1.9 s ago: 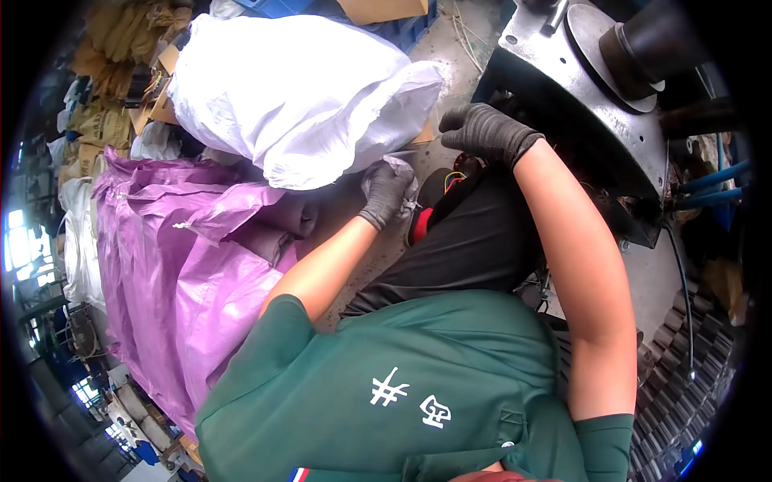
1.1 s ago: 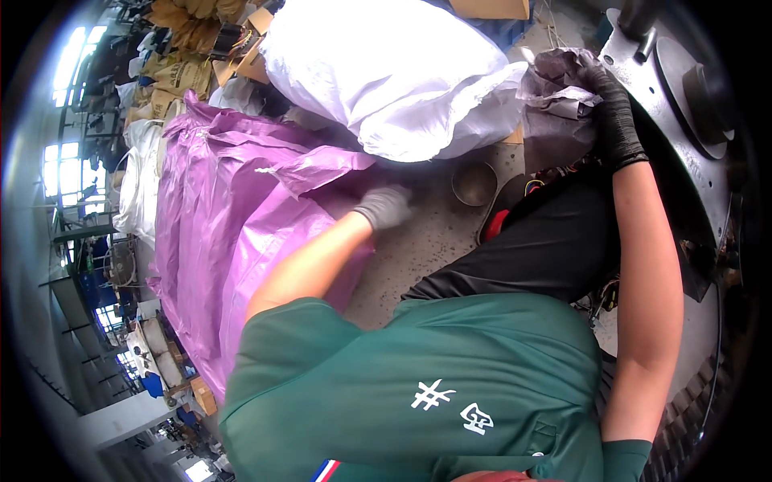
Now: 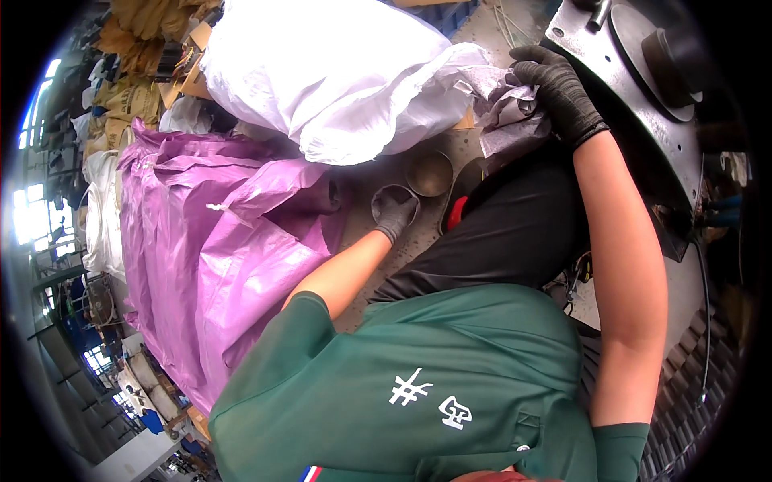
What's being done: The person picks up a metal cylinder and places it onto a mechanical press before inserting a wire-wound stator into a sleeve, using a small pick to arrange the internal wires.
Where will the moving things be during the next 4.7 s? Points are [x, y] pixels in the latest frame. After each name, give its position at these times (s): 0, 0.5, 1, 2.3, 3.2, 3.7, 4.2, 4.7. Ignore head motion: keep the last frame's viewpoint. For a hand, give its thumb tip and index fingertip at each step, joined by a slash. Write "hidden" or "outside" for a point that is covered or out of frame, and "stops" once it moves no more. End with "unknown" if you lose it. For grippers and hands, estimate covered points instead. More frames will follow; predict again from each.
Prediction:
shiny steel cylindrical sleeve: [394, 205] [408, 207] [407, 212] [421, 228] [404, 220] [407, 220] [404, 220] [401, 226]
crumpled gray wrapping paper: [509, 111] [507, 118] [507, 119] [503, 124] stops
crumpled gray wrapping paper: [394, 199] [417, 206] [402, 202] [416, 228] [404, 225] [408, 227] [405, 226] [386, 183]
left hand: [415, 201]/[388, 190] [420, 210]/[427, 204] [394, 191]/[378, 162] [405, 234]/[408, 211] [394, 196]/[388, 194] [414, 221]/[409, 202] [414, 220]/[408, 206] [387, 195]/[389, 173]
right hand: [514, 70]/[507, 56] [510, 81]/[505, 66] [510, 83]/[505, 68] [506, 90]/[499, 74] [506, 90]/[498, 73] [507, 90]/[501, 75] [508, 94]/[501, 77] [501, 94]/[492, 71]

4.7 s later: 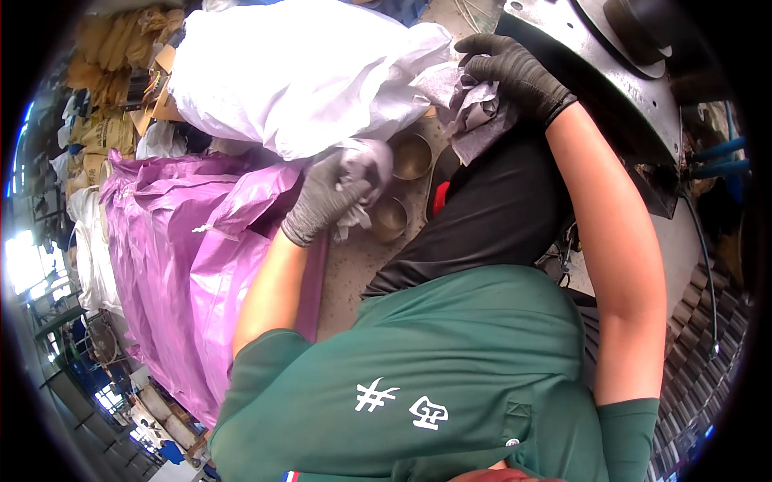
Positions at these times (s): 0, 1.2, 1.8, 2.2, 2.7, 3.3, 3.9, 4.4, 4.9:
shiny steel cylindrical sleeve: [411, 155] [411, 155] [411, 155] [411, 155] [411, 155] [411, 155] [475, 71] hidden hidden
crumpled gray wrapping paper: [472, 106] [312, 46] hidden hidden hidden hidden hidden hidden hidden
crumpled gray wrapping paper: [363, 177] [295, 37] hidden hidden hidden hidden hidden hidden hidden
white woven sack: [302, 75] [302, 75] [281, 69] [305, 60] [306, 74] [319, 65] stops
press lever with chrome ball knob: [709, 272] [709, 272] [709, 272] [709, 272] [709, 272] [709, 272] [714, 262] [729, 232] [716, 248]
left hand: [365, 189]/[365, 167] [311, 49]/[309, 42] [353, 78]/[357, 57] [337, 84]/[333, 67] [355, 91]/[353, 77] [405, 180]/[397, 168] [464, 90]/[450, 79] unknown
right hand: [467, 72]/[455, 52] [432, 38]/[432, 6] [379, 5]/outside outside [414, 44]/[418, 11] [711, 282]/[728, 256] [724, 305]/[733, 303] unknown

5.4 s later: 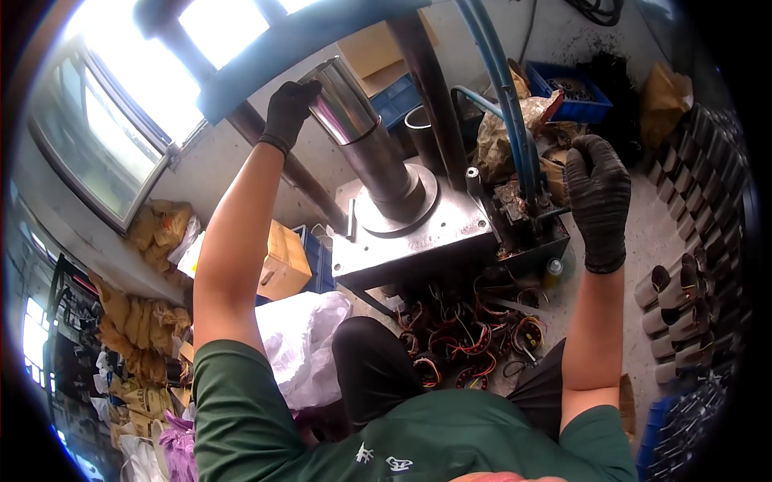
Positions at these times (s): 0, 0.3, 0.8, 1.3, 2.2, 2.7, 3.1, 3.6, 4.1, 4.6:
press lever with chrome ball knob: [560, 212] [560, 212] [562, 214] [562, 245] [563, 266] [567, 267] [562, 261] [558, 192] [565, 263] [562, 257]
left hand: [317, 83]/[312, 94] [323, 81]/[318, 93] [332, 85]/[326, 90] [396, 210]/[369, 200] [399, 197]/[368, 184] [402, 196]/[374, 180] [400, 198]/[377, 182] [400, 200]/[377, 183] [400, 204]/[377, 183] [398, 207]/[376, 184]
right hand: [575, 148]/[575, 145] [571, 155]/[573, 154] [572, 167]/[573, 159] [588, 296]/[578, 278] [581, 337]/[585, 331] [587, 338]/[583, 329] [587, 329]/[584, 318] [567, 114]/[561, 95] [588, 338]/[584, 327] [591, 324]/[587, 319]

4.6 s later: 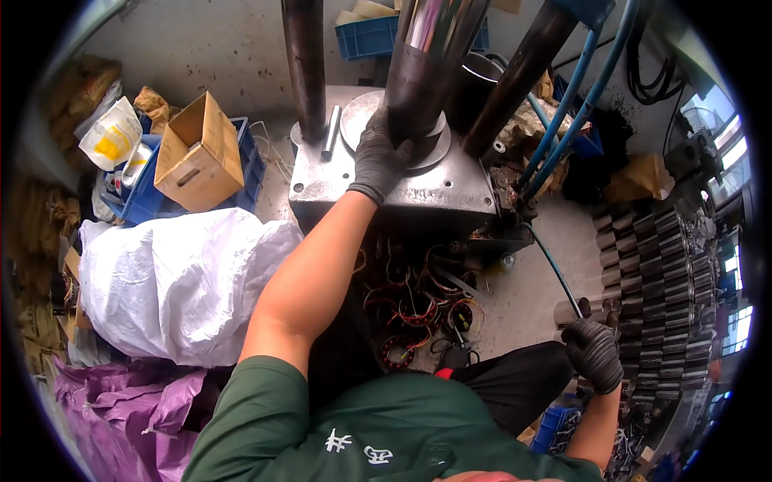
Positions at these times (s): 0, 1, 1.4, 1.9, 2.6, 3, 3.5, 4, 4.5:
dark steel cylindrical die: [417, 82] [416, 93] [415, 94] [413, 98] stops
right hand: [570, 340]/[568, 334] [563, 338]/[568, 337] [563, 340]/[566, 337] [571, 338]/[567, 325] [575, 333]/[569, 322] [577, 334]/[569, 324] [576, 333]/[568, 324] [577, 332]/[569, 321] [581, 325]/[572, 317]

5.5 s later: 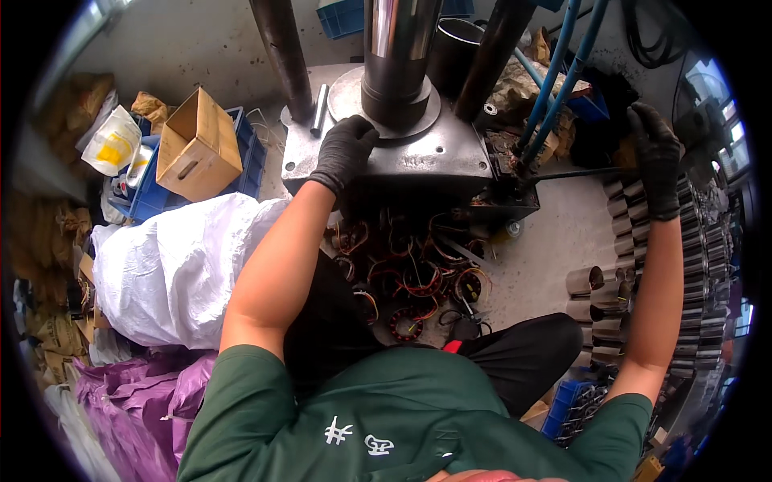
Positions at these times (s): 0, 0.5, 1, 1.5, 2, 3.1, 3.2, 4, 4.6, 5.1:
shiny steel cylindrical sleeve: [401, 27] [401, 27] [401, 27] [401, 27] [401, 27] [402, 20] [404, 24] [455, 202] [444, 180] [448, 203]
press lever with chrome ball knob: [587, 174] [586, 167] [592, 165] [588, 167] [591, 169] hidden hidden [585, 238] stops
dark steel cylindrical die: [394, 78] [394, 78] [394, 78] [394, 78] [394, 78] [394, 78] [392, 84] [450, 139] [447, 125] [451, 140]
left hand: [372, 135]/[366, 128] [418, 195]/[413, 159] [414, 179]/[399, 148] [455, 213]/[471, 181] [467, 160]/[449, 133] [450, 119]/[452, 119] [427, 108]/[434, 107] [441, 138]/[431, 128] [467, 112]/[456, 106] [471, 106]/[452, 99]
right hand: [633, 119]/[631, 104] [618, 95]/[624, 90] [622, 102]/[625, 99] [617, 101]/[622, 103] [619, 114]/[625, 118] outside outside [484, 223]/[476, 217] [481, 206]/[473, 207] [506, 221]/[496, 225]

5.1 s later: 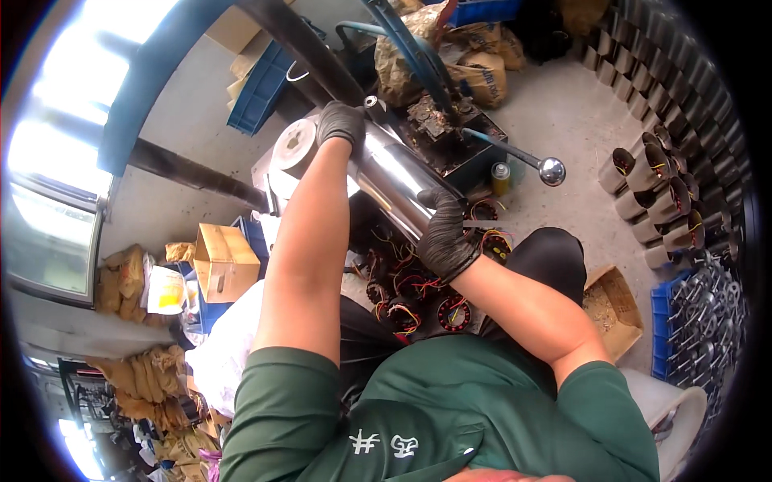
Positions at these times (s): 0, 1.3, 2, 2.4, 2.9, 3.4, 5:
shiny steel cylindrical sleeve: [408, 195] [437, 208] [441, 211] [442, 201] [431, 215] [560, 200] [704, 207]
dark steel cylindrical die: [365, 148] [381, 155] [389, 156] [375, 156] [377, 162] [374, 160] [361, 168]
left hand: [366, 107]/[354, 113] [362, 104]/[355, 111] [365, 101]/[360, 110] [362, 115]/[354, 126] [359, 113]/[348, 117] [357, 108]/[349, 111] [348, 107]/[340, 112]
right hand: [431, 188]/[427, 196] [452, 215]/[435, 203] [451, 232]/[449, 219] [460, 202]/[427, 188] [443, 242]/[439, 216] [555, 191]/[549, 196] [708, 201]/[708, 196]

